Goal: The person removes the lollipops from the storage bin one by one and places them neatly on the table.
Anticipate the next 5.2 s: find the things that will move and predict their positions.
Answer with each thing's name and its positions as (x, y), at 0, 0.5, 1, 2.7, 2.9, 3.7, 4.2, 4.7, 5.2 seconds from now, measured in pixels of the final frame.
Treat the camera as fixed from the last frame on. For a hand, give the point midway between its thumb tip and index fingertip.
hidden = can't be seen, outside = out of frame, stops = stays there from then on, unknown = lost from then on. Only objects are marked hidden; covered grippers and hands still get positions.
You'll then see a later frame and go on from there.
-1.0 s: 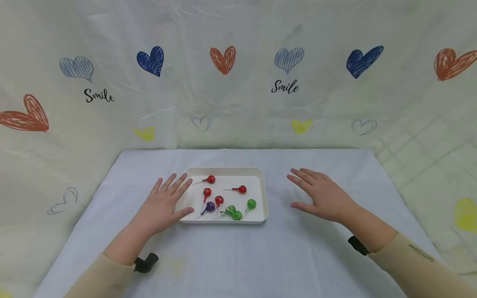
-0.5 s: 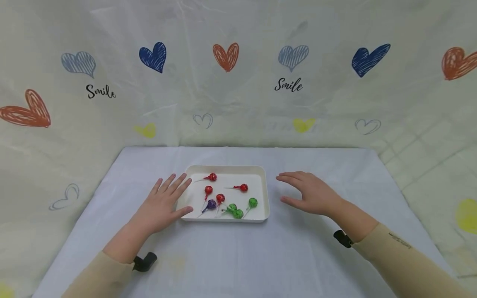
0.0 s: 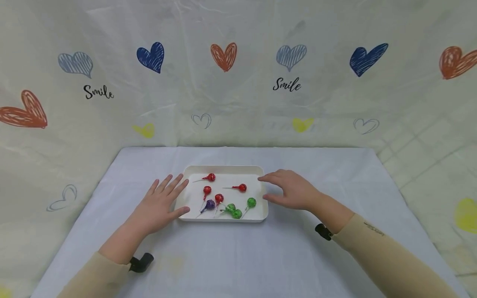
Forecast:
green lollipop: (251, 203) (251, 203) (251, 203) (268, 182) (280, 182) (281, 188) (275, 188) stops
right hand: (268, 190) (259, 201) (257, 206) (275, 185) (286, 185) (287, 190) (280, 189) (280, 187) (280, 182)

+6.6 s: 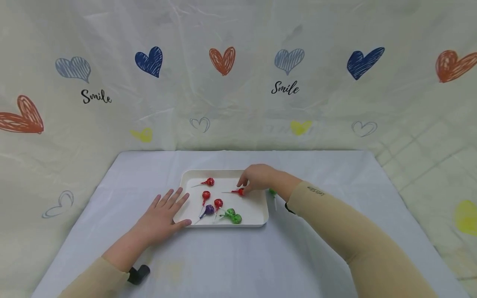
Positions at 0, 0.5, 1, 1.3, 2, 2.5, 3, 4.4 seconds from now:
red lollipop: (241, 192) (241, 191) (246, 192) (246, 192) (245, 192) (244, 193) (245, 187) (287, 188)
right hand: (246, 192) (246, 193) (251, 193) (251, 191) (250, 193) (250, 194) (250, 189) (293, 188)

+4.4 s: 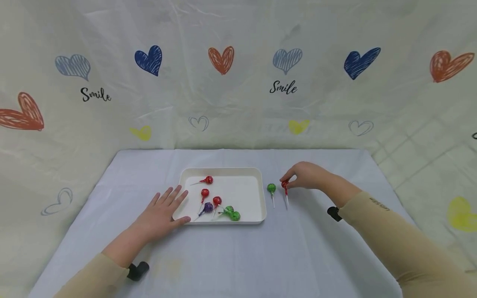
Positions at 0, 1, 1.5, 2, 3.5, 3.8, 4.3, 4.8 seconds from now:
green lollipop: (235, 216) (235, 216) (235, 216) (235, 216) (233, 217) (233, 217) (236, 213) (246, 198)
right hand: (291, 186) (287, 187) (287, 183) (270, 184) (241, 219) (240, 221) (243, 214) (252, 198)

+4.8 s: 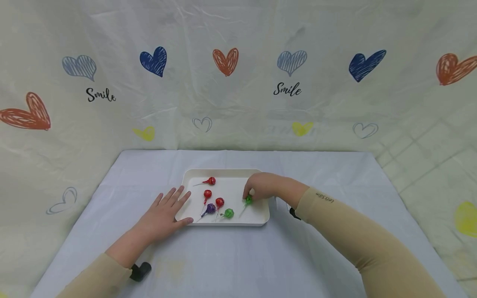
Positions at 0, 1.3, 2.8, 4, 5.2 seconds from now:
green lollipop: (249, 199) (246, 200) (273, 181) (293, 190) (293, 189)
right hand: (255, 199) (252, 201) (279, 182) (300, 189) (297, 184)

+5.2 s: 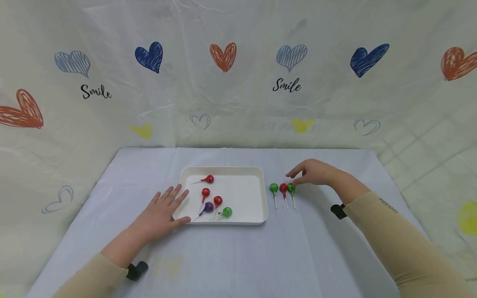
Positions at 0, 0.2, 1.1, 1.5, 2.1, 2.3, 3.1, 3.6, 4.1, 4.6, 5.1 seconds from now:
green lollipop: (227, 212) (227, 212) (227, 212) (227, 212) (227, 212) (226, 212) (225, 212) (228, 208) (238, 197) (242, 196) (243, 197)
right hand: (296, 182) (294, 182) (259, 187) (247, 195) (235, 211) (232, 213) (231, 216) (232, 212) (242, 203) (246, 200) (249, 197)

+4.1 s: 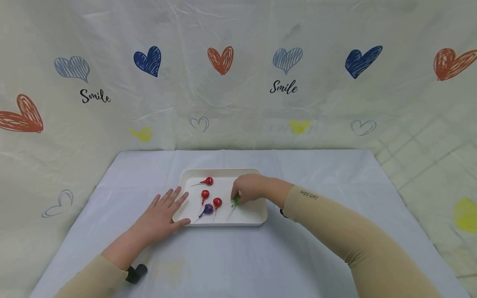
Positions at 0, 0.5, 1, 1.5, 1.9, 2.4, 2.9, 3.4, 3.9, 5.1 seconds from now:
green lollipop: (237, 198) (241, 197) (242, 198) (242, 198) (241, 198) (244, 189) (259, 182) (293, 183) (301, 186) (298, 189)
right hand: (241, 204) (245, 201) (247, 198) (248, 199) (247, 200) (249, 190) (265, 183) (300, 182) (307, 186) (305, 182)

